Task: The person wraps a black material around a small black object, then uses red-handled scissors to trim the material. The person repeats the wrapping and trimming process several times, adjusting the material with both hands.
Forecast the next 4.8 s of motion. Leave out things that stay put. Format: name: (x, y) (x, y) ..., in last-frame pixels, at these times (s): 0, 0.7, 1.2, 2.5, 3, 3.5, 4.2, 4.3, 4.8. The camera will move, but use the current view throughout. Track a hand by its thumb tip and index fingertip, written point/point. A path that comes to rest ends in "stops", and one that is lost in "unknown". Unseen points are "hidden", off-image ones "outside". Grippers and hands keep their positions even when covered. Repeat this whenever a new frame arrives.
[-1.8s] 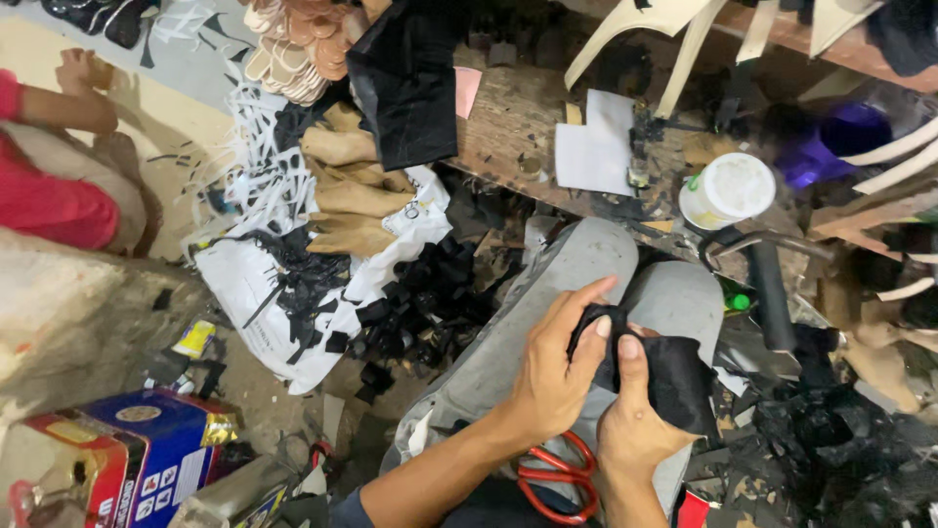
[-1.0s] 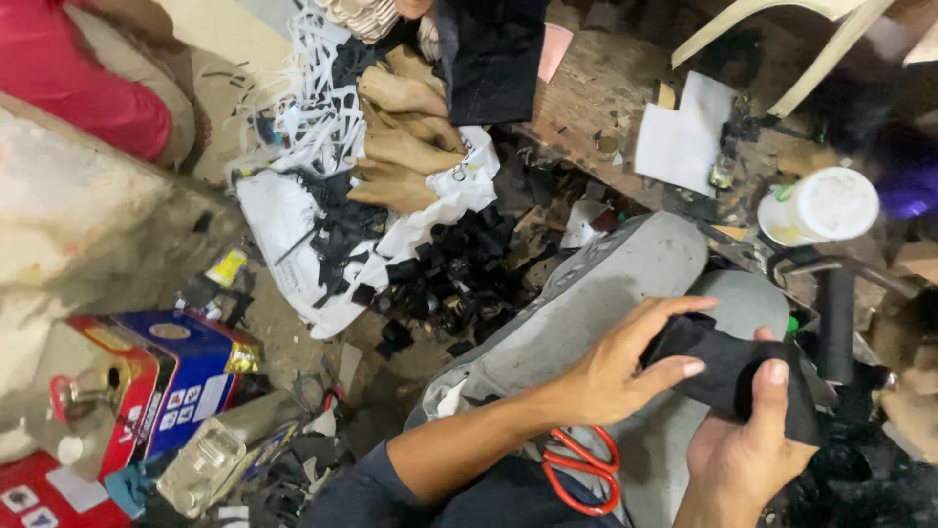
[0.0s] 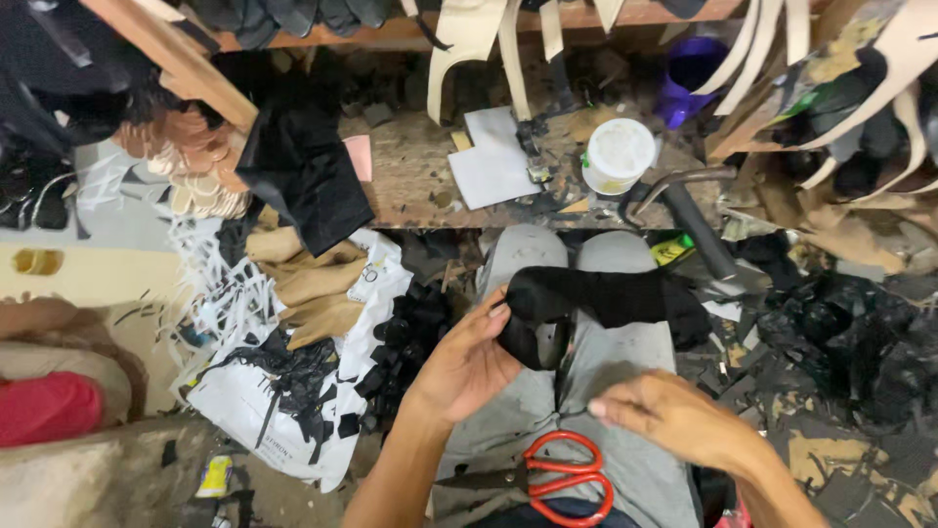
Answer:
red-handled scissors: (536, 477) (686, 457) (629, 440) (617, 424) (622, 342) (623, 341) (628, 328) (637, 333) (550, 410)
long black material strip: (608, 296) (589, 298) (584, 302) (579, 300) (566, 303) stops
small black wrapped block: (533, 331) (519, 336) (529, 373) (515, 380) (510, 371) (516, 367) (513, 355) (511, 350) (485, 306)
left hand: (495, 318)/(524, 289) (507, 368)/(521, 315) (512, 412)/(529, 351) (499, 413)/(515, 342) (518, 406)/(510, 337) (525, 402)/(503, 328) (532, 393)/(512, 317) (518, 378)/(501, 311) (489, 316)/(467, 269)
right hand: (603, 407)/(606, 411) (690, 525)/(685, 450) (630, 504)/(625, 404) (630, 451)/(631, 436) (571, 388)/(585, 363) (553, 391)/(578, 361) (550, 400)/(581, 364) (567, 392)/(586, 359) (568, 450)/(531, 412)

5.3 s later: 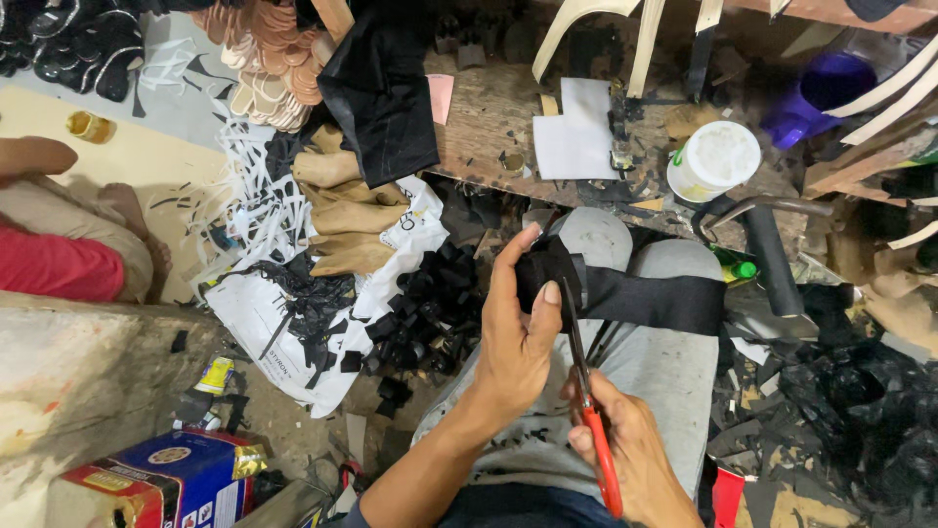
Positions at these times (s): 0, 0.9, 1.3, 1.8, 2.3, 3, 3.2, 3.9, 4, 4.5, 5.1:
red-handled scissors: (585, 393) (584, 390) (587, 389) (593, 381) (602, 398) (587, 479) stops
small black wrapped block: (545, 279) (544, 277) (542, 282) (549, 290) (519, 269) (597, 345) (590, 356) (590, 348) (590, 350) (589, 362) (582, 368)
left hand: (554, 288)/(530, 231) (552, 287)/(528, 230) (551, 290)/(529, 236) (562, 302)/(540, 243) (519, 278)/(506, 228) (585, 378)/(557, 310) (588, 377)/(578, 306) (570, 374)/(553, 363) (571, 372)/(549, 368) (573, 378)/(546, 379) (569, 374)/(544, 377)
right hand: (568, 430)/(569, 396) (574, 428)/(572, 416) (602, 423)/(564, 414) (596, 417)/(572, 408) (590, 418)/(596, 437) (602, 396)/(625, 366) (627, 394)/(632, 379) (607, 382)/(614, 371) (602, 387)/(611, 373) (601, 386)/(613, 377) (594, 390)/(602, 384)

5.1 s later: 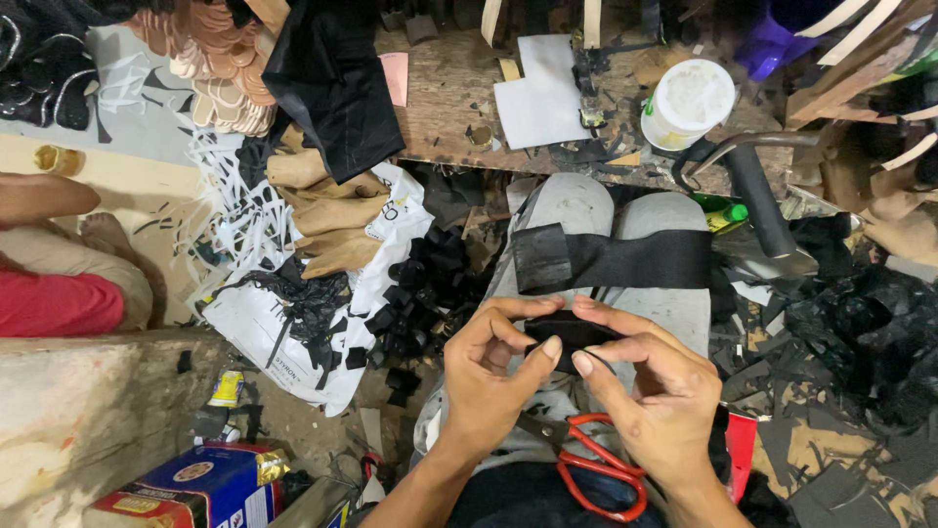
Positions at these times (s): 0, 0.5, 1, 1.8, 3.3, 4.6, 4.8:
red-handled scissors: (579, 452) (579, 452) (579, 452) (579, 452) (579, 452) (657, 381) (634, 369)
small black wrapped block: (566, 339) (567, 353) (567, 361) (573, 338) (545, 314) (452, 251) (475, 262)
left hand: (554, 346)/(528, 354) (582, 399)/(576, 312) (583, 399)/(575, 320) (540, 324)/(566, 301) (544, 318)/(550, 290) (417, 268)/(436, 223) (433, 271)/(461, 225)
right hand: (580, 359)/(586, 352) (585, 368)/(591, 359) (580, 374)/(598, 368) (609, 341)/(599, 300) (597, 328)/(601, 296) (614, 407)/(635, 397) (607, 402)/(628, 395)

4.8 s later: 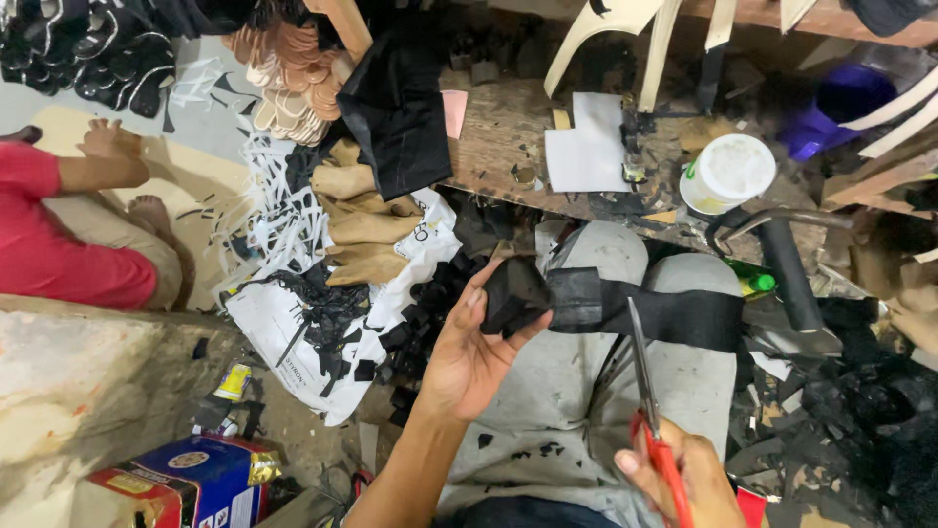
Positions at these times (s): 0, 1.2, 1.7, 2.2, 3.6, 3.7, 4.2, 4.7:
red-handled scissors: (651, 425) (602, 387) (627, 393) (733, 332) (618, 405) (616, 400) (635, 399) (581, 448)
small black wrapped block: (514, 296) (534, 312) (534, 315) (565, 362) (574, 331) (575, 331) (544, 323) (528, 316)
left hand: (475, 299)/(504, 259) (546, 345)/(516, 290) (549, 353)/(511, 290) (572, 388)/(554, 346) (570, 360)/(565, 321) (571, 361)/(568, 322) (551, 358)/(535, 290) (489, 329)/(524, 286)
right hand: (619, 456)/(641, 452) (572, 427)/(622, 364) (600, 405)/(615, 412) (641, 348)/(683, 345) (598, 442)/(597, 390) (595, 437)/(601, 393) (617, 426)/(616, 425) (572, 475)/(589, 456)

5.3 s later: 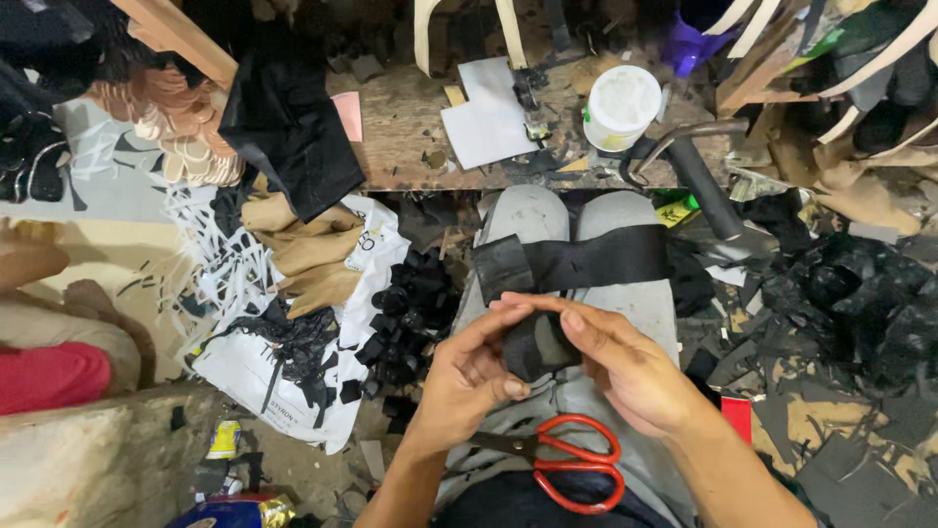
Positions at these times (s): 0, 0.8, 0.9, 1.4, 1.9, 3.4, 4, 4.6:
small black wrapped block: (538, 346) (545, 348) (541, 352) (536, 342) (536, 367) (531, 376) (534, 384) (529, 372)
left hand: (526, 387)/(524, 314) (554, 392)/(538, 319) (553, 388)/(532, 325) (549, 380)/(531, 307) (545, 409)/(542, 322) (543, 424)/(541, 332) (544, 429)/(541, 355) (543, 417)/(544, 340)
right hand: (573, 314)/(522, 307) (590, 301)/(522, 302) (592, 298)/(540, 272) (565, 353)/(561, 326) (555, 364)/(552, 345) (558, 348)/(555, 317) (568, 375)/(557, 346) (705, 236)/(701, 265)

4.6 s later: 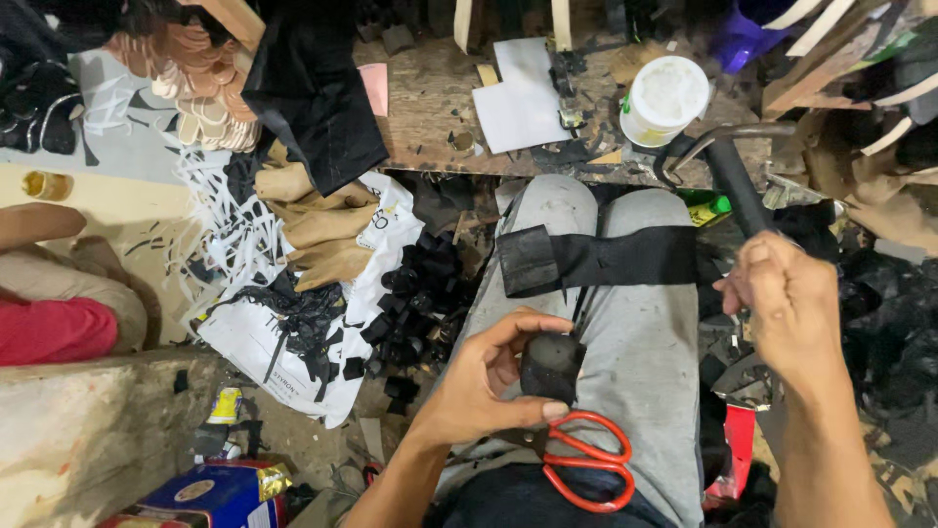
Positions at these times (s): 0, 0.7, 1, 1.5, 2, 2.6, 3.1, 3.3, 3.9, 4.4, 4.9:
small black wrapped block: (551, 368) (565, 369) (571, 374) (574, 346) (555, 327) (562, 327) (585, 323) (580, 327) (569, 332) (566, 329) (561, 325)
left hand: (562, 415)/(568, 337) (552, 397)/(555, 310) (560, 404)/(564, 319) (585, 375)/(549, 316) (573, 337)/(539, 298) (555, 346)/(554, 288) (579, 359)/(570, 294) (566, 364)/(572, 282) (591, 366)/(553, 303) (583, 343)/(540, 312) (577, 340)/(535, 302)
right hand: (745, 242)/(736, 273) (600, 346)/(572, 337) (592, 354)/(574, 344) (583, 321)/(555, 308) (602, 314)/(563, 296) (589, 300)/(557, 292) (611, 305)/(579, 269) (614, 308)/(576, 280) (607, 305)/(556, 291) (602, 306)/(560, 287) (579, 316)/(559, 288)

